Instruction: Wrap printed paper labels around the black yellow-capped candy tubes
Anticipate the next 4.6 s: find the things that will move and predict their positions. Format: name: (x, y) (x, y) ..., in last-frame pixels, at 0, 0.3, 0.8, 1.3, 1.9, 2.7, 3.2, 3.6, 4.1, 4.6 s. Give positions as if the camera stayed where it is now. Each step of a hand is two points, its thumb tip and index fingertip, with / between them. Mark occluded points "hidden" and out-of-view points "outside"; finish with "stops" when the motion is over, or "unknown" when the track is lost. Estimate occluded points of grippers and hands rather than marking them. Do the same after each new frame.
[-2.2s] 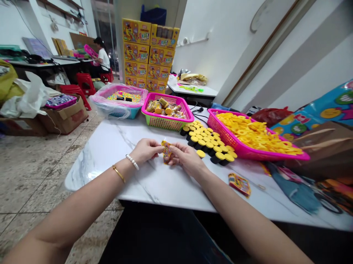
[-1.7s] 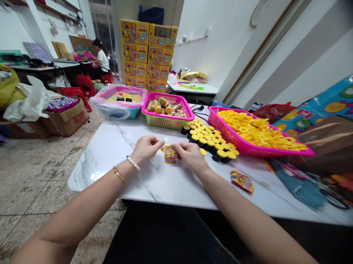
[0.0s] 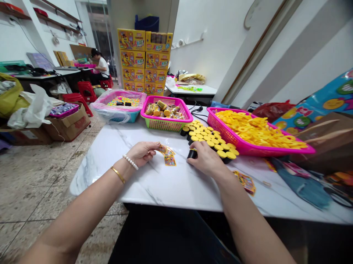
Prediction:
printed yellow label sleeve: (164, 150) (163, 149) (162, 146) (163, 146) (161, 149) (160, 145) (158, 146) (161, 152) (162, 154) (163, 156)
black yellow-capped candy tube: (192, 153) (191, 157) (175, 153) (172, 148) (169, 152) (170, 151) (166, 150) (165, 153) (164, 154) (165, 157)
left hand: (161, 145)/(161, 147) (159, 144)/(161, 146) (160, 145)/(162, 145) (160, 144)/(162, 144) (159, 144)/(159, 146) (168, 146)/(164, 146) (171, 151)/(168, 151) (166, 142)/(165, 149) (168, 149)/(164, 152) (168, 145)/(166, 156)
right hand: (189, 158)/(189, 148) (185, 152)/(190, 151) (179, 154)/(174, 146) (173, 148)/(174, 145) (171, 157)/(169, 150) (169, 156)/(168, 147) (169, 156)/(168, 148) (172, 155)/(167, 148) (168, 157)/(168, 151) (167, 159)/(165, 150)

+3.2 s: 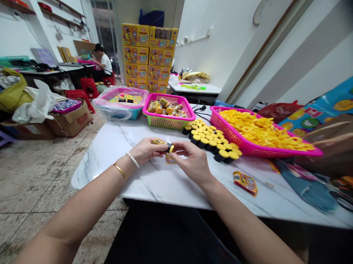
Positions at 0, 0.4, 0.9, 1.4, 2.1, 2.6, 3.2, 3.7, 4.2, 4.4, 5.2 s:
printed yellow label sleeve: (159, 143) (162, 148) (163, 151) (164, 152) (163, 152) hidden hidden hidden hidden hidden hidden
printed yellow label sleeve: (170, 159) (170, 159) (170, 159) (170, 159) (170, 159) (170, 159) (169, 150) (170, 149) (175, 146) (175, 147) (172, 147)
left hand: (172, 148)/(169, 148) (167, 139)/(165, 146) (169, 146)/(165, 149) (170, 142)/(167, 153) (168, 142)/(166, 154) (167, 147)/(166, 147) (165, 150)/(167, 151) (170, 148)/(165, 154) (168, 138)/(169, 149) (168, 138)/(169, 147) (171, 144)/(171, 147)
right hand: (170, 153)/(169, 145) (173, 152)/(168, 145) (169, 154)/(169, 148) (168, 156)/(166, 147) (165, 154)/(169, 149) (201, 119)/(201, 117) (170, 152)/(170, 151) (169, 150)/(172, 153) (178, 140)/(178, 150) (178, 140)/(177, 151) (174, 145)/(175, 157)

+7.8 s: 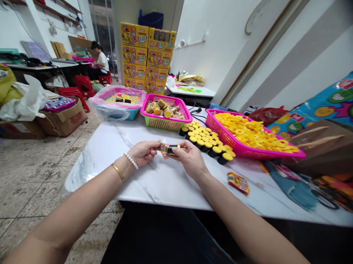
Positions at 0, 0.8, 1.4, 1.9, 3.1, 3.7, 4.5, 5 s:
printed yellow label sleeve: (164, 147) (161, 149) (161, 150) (165, 147) (164, 153) (163, 156) (177, 112) hidden
black yellow-capped candy tube: (172, 149) (166, 151) (165, 152) (169, 151) (162, 156) (161, 160) (178, 113) hidden
left hand: (161, 143)/(162, 145) (171, 150)/(167, 151) (170, 152)/(167, 150) (170, 151)/(170, 150) (166, 141)/(165, 153) (169, 144)/(165, 157) (167, 140)/(168, 151) (168, 155)/(165, 155)
right hand: (171, 147)/(179, 149) (164, 156)/(166, 146) (165, 158)/(166, 149) (166, 155)/(167, 151) (167, 155)/(167, 148) (167, 163)/(168, 156) (177, 121)/(178, 116) (220, 159)/(230, 159)

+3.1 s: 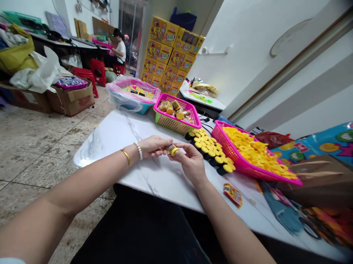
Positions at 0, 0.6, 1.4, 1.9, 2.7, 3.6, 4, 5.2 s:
printed yellow label sleeve: (171, 150) (171, 152) (194, 114) hidden hidden hidden hidden hidden
black yellow-capped candy tube: (173, 150) (172, 153) (194, 114) hidden hidden hidden hidden hidden
printed yellow label sleeve: (176, 150) (176, 150) (176, 150) (174, 151) (189, 149) (180, 141) (178, 147) (174, 141)
black yellow-capped candy tube: (226, 169) (226, 169) (228, 168) (229, 168) hidden (208, 160) (205, 159) (185, 145)
left hand: (175, 139)/(171, 150) (178, 142)/(171, 153) (177, 137)/(175, 149) (172, 153)/(170, 153) (184, 153)/(179, 155) (177, 141)/(174, 144) (172, 143)/(171, 145) (170, 139)/(171, 140)
right hand: (175, 151)/(175, 145) (174, 158)/(176, 152) (192, 121)/(193, 118) (221, 168)/(231, 169) (191, 149)/(188, 157) (173, 144)/(169, 152) (200, 159)/(201, 153) (182, 146)/(186, 146)

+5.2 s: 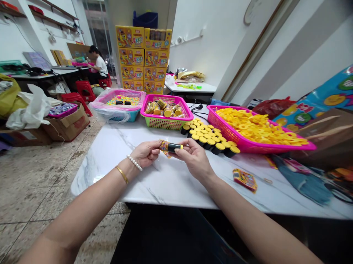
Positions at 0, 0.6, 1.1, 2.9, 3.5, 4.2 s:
printed yellow label sleeve: (164, 146) (168, 145) (164, 150) (172, 139) (174, 137) (175, 137)
black yellow-capped candy tube: (174, 147) (178, 149) (171, 151) (173, 138) (177, 133) (180, 133)
left hand: (163, 142)/(163, 144) (165, 138)/(163, 142) (171, 145)/(170, 150) (180, 137)/(179, 135) (177, 131)/(172, 139) (178, 130)/(176, 140)
right hand: (174, 148)/(179, 146) (175, 153)/(180, 146) (171, 154)/(173, 146) (179, 143)/(181, 140) (178, 135)/(177, 136) (181, 134)/(183, 137)

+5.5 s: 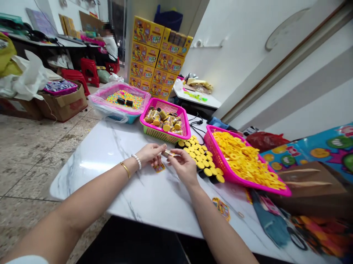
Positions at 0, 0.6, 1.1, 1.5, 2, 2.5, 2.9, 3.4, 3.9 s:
printed yellow label sleeve: (159, 167) (158, 162) (170, 151) (177, 159) (177, 158) (175, 157) (174, 153) (170, 153) (169, 153)
black yellow-capped candy tube: hidden hidden hidden (196, 161) (196, 161) (196, 161) (189, 156) (185, 159) (180, 154)
left hand: (169, 145)/(164, 154) (161, 147)/(156, 150) (174, 156)/(165, 157) (169, 147)/(165, 157) (178, 156)/(170, 165) (181, 163)/(172, 164) (177, 156)/(172, 158) (168, 152)/(169, 152) (167, 153)/(169, 152)
right hand: (169, 155)/(172, 150) (159, 167)/(158, 168) (171, 155)/(175, 149) (180, 152)/(177, 161) (182, 154)/(176, 164) (178, 155)/(172, 162) (188, 158)/(191, 156) (186, 161)/(188, 157) (187, 154)/(182, 154)

